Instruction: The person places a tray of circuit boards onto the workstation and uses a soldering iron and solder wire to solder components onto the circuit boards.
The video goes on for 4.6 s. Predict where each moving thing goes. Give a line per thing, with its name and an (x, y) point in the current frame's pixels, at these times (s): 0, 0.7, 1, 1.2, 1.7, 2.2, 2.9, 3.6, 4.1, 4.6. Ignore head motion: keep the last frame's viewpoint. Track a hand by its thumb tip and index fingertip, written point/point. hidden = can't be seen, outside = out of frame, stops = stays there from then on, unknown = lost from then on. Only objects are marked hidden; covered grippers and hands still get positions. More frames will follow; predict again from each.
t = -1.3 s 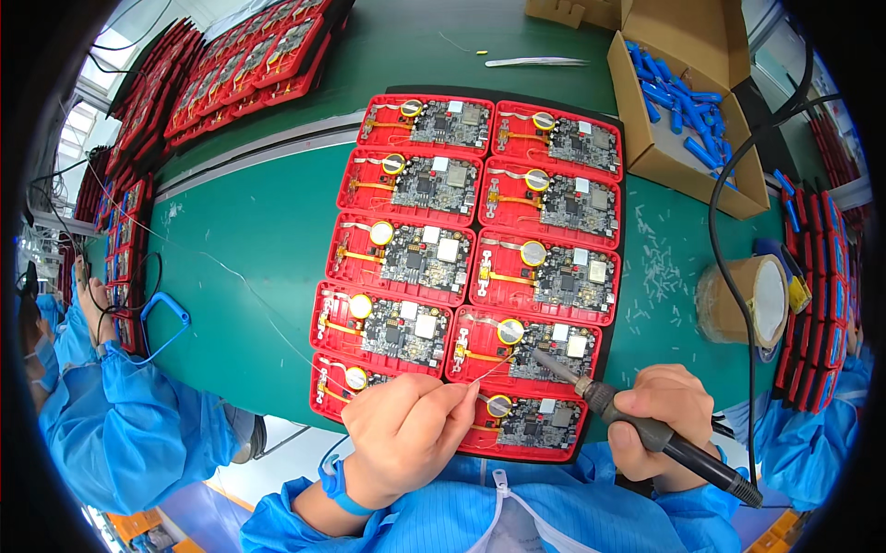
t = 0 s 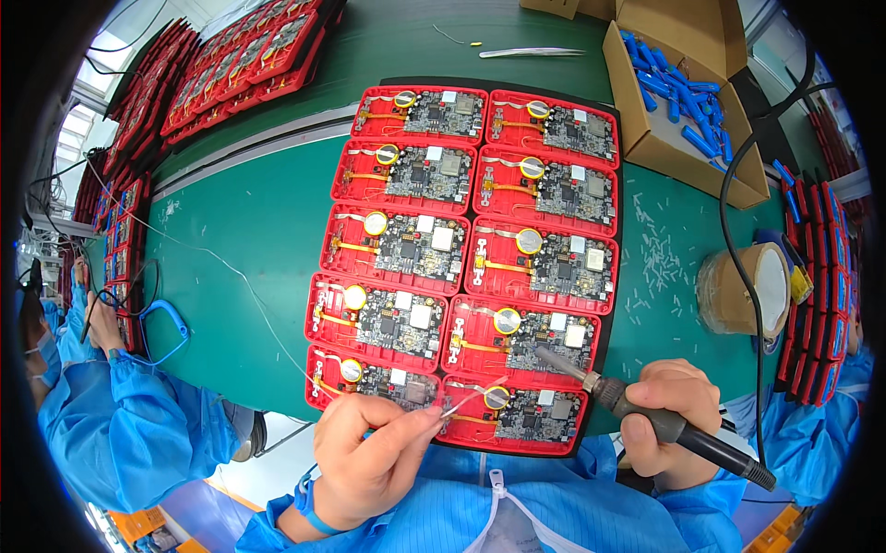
black soldering iron: (662, 423) (647, 422) (644, 421) (643, 422) (659, 427) (649, 466) (619, 492) (616, 492) (627, 493) (619, 495)
thin silver solder wire: (280, 343) (284, 362) (282, 362) (282, 363) (288, 346) (281, 398) (294, 401) stops
left hand: (427, 422)/(429, 408) (452, 400)/(452, 401) unknown
right hand: (616, 417)/(637, 386) (601, 415)/(619, 386) (597, 415)/(614, 387) (596, 414)/(613, 387) (614, 425)/(635, 393) (612, 468)/(642, 436) (574, 489)/(598, 465) (571, 487)/(593, 463) (587, 492)/(612, 467) (574, 490)/(599, 466)

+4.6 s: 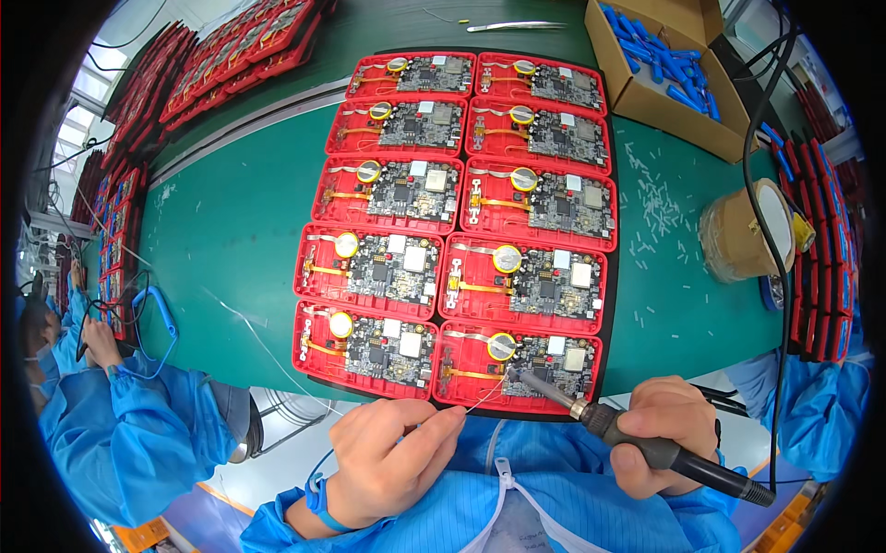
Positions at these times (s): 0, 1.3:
black soldering iron: (653, 449) (674, 436)
left hand: (448, 425)/(454, 413) (419, 440)/(423, 430)
right hand: (599, 452)/(627, 415) (640, 445)/(673, 407)

